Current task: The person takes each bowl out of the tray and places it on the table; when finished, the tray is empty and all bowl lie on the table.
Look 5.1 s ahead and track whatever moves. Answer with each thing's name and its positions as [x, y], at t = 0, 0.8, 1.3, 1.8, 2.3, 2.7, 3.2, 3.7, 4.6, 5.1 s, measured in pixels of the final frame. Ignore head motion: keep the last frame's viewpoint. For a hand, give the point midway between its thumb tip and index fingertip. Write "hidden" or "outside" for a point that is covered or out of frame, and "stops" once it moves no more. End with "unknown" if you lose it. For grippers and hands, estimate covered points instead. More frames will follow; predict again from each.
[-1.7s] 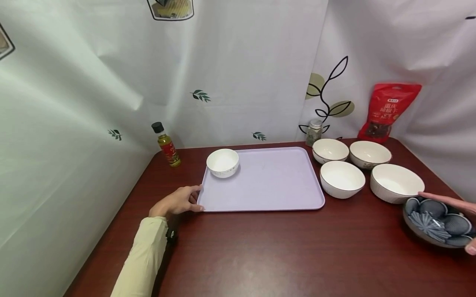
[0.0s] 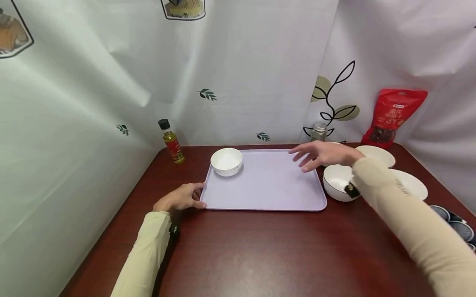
small white bowl: [227, 162] [225, 161] [224, 161] [238, 159] [273, 167] [324, 202] [368, 225] [369, 221] stops
right hand: [294, 162] [231, 158] [226, 160] [238, 159] [274, 167] [326, 203] [372, 227] [375, 222] stops

